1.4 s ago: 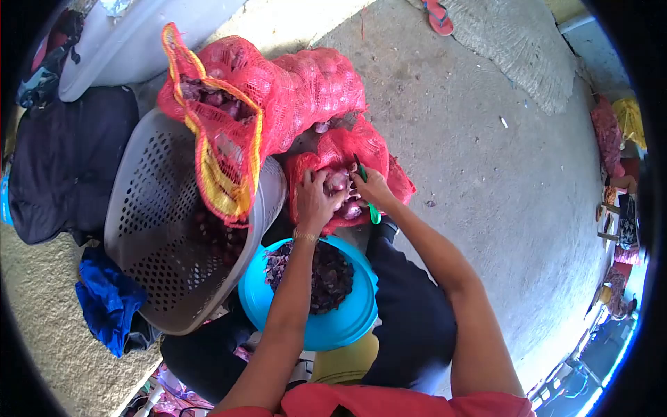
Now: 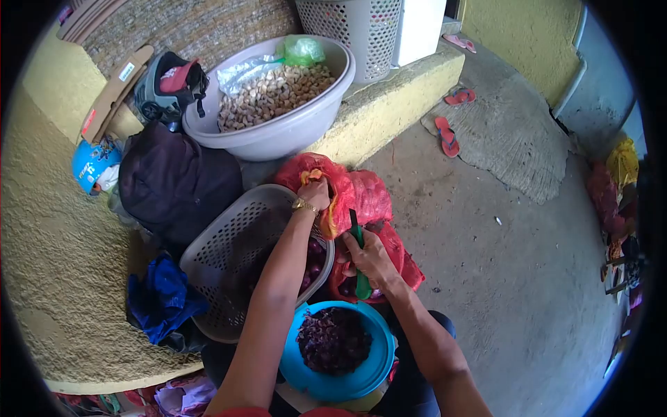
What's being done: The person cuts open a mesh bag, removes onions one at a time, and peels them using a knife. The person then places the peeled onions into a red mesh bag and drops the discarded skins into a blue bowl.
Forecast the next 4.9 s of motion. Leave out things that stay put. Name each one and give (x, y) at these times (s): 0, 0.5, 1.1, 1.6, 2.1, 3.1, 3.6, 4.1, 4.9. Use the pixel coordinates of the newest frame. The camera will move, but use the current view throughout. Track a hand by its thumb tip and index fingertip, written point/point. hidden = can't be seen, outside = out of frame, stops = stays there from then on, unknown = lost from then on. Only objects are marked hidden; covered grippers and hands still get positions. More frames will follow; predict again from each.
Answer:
green-handled knife: (359, 248) (357, 235) (367, 234) (362, 235) (373, 239) (390, 263) (395, 263) (395, 265) (355, 226)
handful of red onions: hidden hidden hidden hidden (304, 208) (374, 272) hidden hidden hidden
left hand: (324, 195)/(324, 188) (340, 218)/(338, 211) (339, 218)/(337, 213) (339, 212)/(335, 206) (313, 221)/(312, 201) (389, 274)/(385, 260) (366, 229)/(357, 223) (382, 258)/(377, 245) (347, 230)/(339, 215)
right hand: (344, 233)/(340, 240) (341, 223)/(341, 228) (354, 221)/(352, 225) (348, 221)/(345, 228) (359, 224)/(356, 232) (384, 256)/(384, 258) (388, 256)/(389, 262) (390, 258)/(389, 259) (338, 224)/(339, 223)

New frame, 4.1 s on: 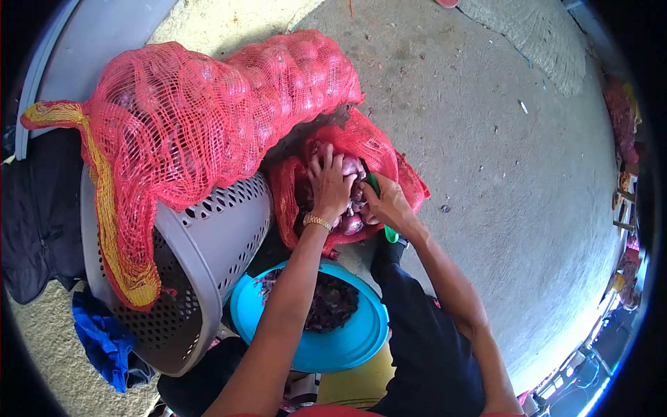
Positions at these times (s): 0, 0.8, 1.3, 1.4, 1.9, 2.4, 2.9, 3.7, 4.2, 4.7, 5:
green-handled knife: (377, 196) (142, 322) (191, 82) (194, 78) (231, 63) (232, 98) (235, 92) (190, 110) (362, 187) (358, 185) (186, 236)
large red mesh onion sack with yellow trim: (208, 113) (208, 113) (184, 78) (193, 76) (216, 84) (222, 88) (214, 78) (175, 101) (180, 104) stops
handful of red onions: hidden hidden hidden hidden hidden hidden hidden (64, 169) (329, 205) hidden hidden
left hand: (354, 175)/(341, 153) (120, 370)/(85, 308) (131, 112)/(130, 92) (144, 90)/(147, 77) (174, 86)/(178, 50) (175, 85)/(176, 65) (182, 80)/(185, 51) (80, 186)/(67, 138) (341, 204)/(328, 193) (334, 218)/(319, 190) (98, 286)/(69, 255)
right hand: (365, 185)/(364, 185) (107, 319)/(122, 290) (151, 84)/(171, 76) (157, 69)/(175, 59) (200, 76)/(210, 55) (200, 99)/(213, 79) (200, 96)/(213, 69) (145, 128)/(143, 89) (339, 182)/(343, 178) (335, 174)/(342, 169) (123, 231)/(146, 206)

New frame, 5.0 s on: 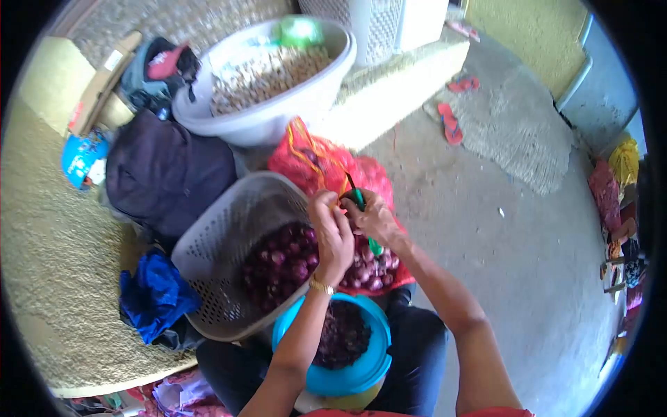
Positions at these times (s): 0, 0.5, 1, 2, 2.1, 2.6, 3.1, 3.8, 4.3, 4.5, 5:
green-handled knife: (363, 211) (331, 184) (332, 182) (393, 246) (392, 256) (390, 268) (388, 260) (345, 190) (354, 190) (354, 189) (360, 199)
large red mesh onion sack with yellow trim: (333, 172) (331, 175) (333, 177) (329, 186) (329, 186) (329, 186) (329, 186) (331, 176) (331, 178) (331, 176) (334, 182)
left hand: (337, 208)/(334, 195) (299, 168)/(296, 159) (300, 170)/(305, 146) (379, 282)/(370, 248) (378, 281)/(368, 252) (375, 274)/(378, 248) (383, 267)/(378, 250) (330, 198)/(333, 190) (329, 183)/(329, 187) (331, 198)/(330, 192) (337, 212)/(336, 204)
right hand: (344, 202)/(344, 202) (320, 173)/(321, 173) (319, 173)/(320, 172) (384, 241)/(382, 242) (385, 250)/(384, 249) (383, 264)/(385, 260) (375, 252)/(379, 251) (337, 186)/(341, 185) (343, 183)/(349, 184) (342, 182)/(348, 182) (345, 189)/(351, 189)

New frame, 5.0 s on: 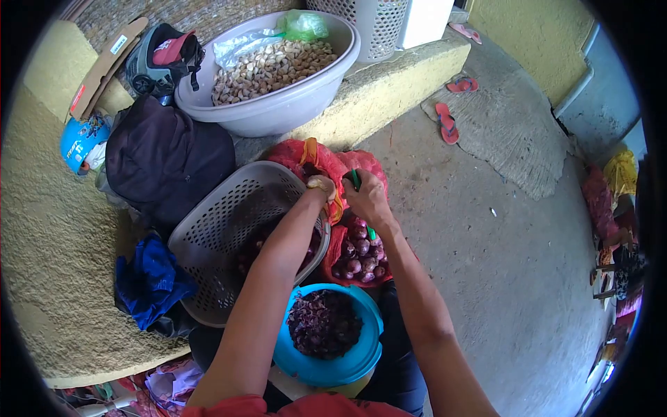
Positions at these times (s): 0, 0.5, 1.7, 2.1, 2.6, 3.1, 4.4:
green-handled knife: (359, 191) (354, 193) (368, 184) (370, 197) (383, 198) (380, 245) (346, 334)
red onion: hidden hidden (324, 149) (330, 150) (354, 134) (328, 203) (282, 362)
red onion: hidden hidden (313, 166) (324, 170) (348, 170) (328, 236) (285, 380)
left hand: (333, 203)/(333, 195) (324, 197)/(326, 189) (320, 139)/(331, 145) (317, 142)/(333, 149) (329, 122)/(366, 127) (304, 196)/(347, 200) (265, 361)/(286, 355)
right hand: (344, 180)/(350, 180) (339, 180)/(345, 181) (355, 173)/(362, 166) (363, 163)/(360, 173) (379, 172)/(371, 174) (371, 210)/(354, 218) (338, 332)/(345, 329)

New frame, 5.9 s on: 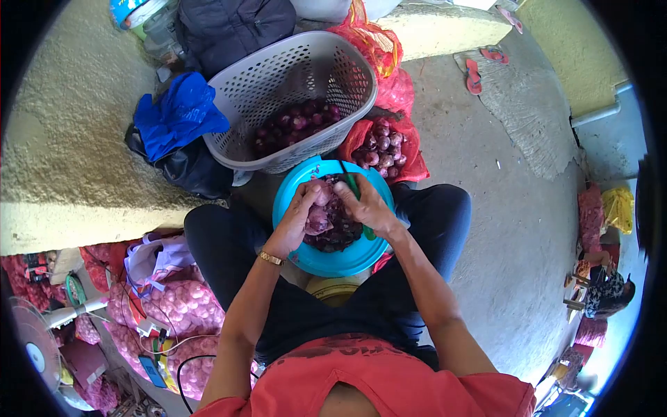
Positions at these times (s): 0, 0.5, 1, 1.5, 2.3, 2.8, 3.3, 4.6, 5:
green-handled knife: (356, 196) (348, 188) (336, 183) (337, 182) (334, 179) (332, 181) (327, 192) (331, 197) (326, 191)
red onion: (319, 193) (320, 186) (314, 188) (316, 186) (309, 183) stops
left hand: (315, 185)/(325, 183) (301, 175)/(326, 178) (301, 181)/(316, 172) (304, 181)/(316, 169) (312, 186)/(307, 170) (315, 189)/(307, 168) (314, 189)/(298, 170) stops
right hand: (334, 188)/(335, 184) (334, 196)/(330, 181) (331, 193)/(327, 177) (330, 192)/(326, 175) (328, 191)/(318, 174) (327, 190)/(316, 171) (320, 198)/(327, 195) (327, 208)/(335, 206) (328, 206)/(337, 204)

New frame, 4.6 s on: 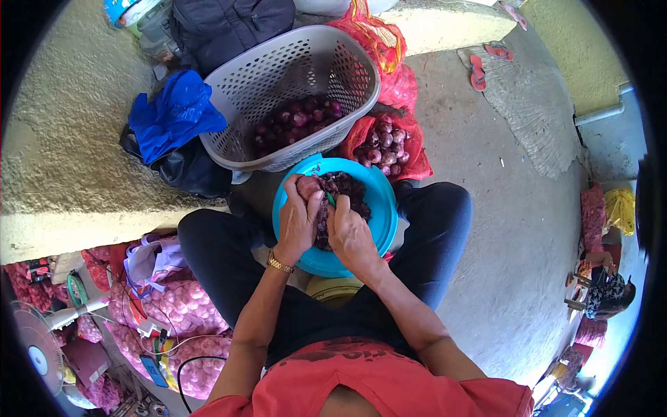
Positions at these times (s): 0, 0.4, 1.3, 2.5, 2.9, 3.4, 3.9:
green-handled knife: (331, 200) (326, 194) (351, 185) (350, 185) (347, 179) (340, 187) (340, 188)
red onion: (307, 188) (307, 187) (316, 198) (317, 191) (309, 189) (316, 193) (318, 193)
left hand: (316, 190)/(301, 177) (316, 187)/(299, 174) (314, 189)/(324, 187) (308, 188)/(322, 177) (286, 180)/(318, 177) (286, 178)/(324, 178) (294, 177)/(328, 180)
right hand: (328, 211)/(336, 209) (329, 210)/(337, 207) (330, 188)/(334, 188) (340, 175)/(336, 183) (338, 184)/(341, 178) (318, 213)/(340, 184) (316, 219)/(344, 187)

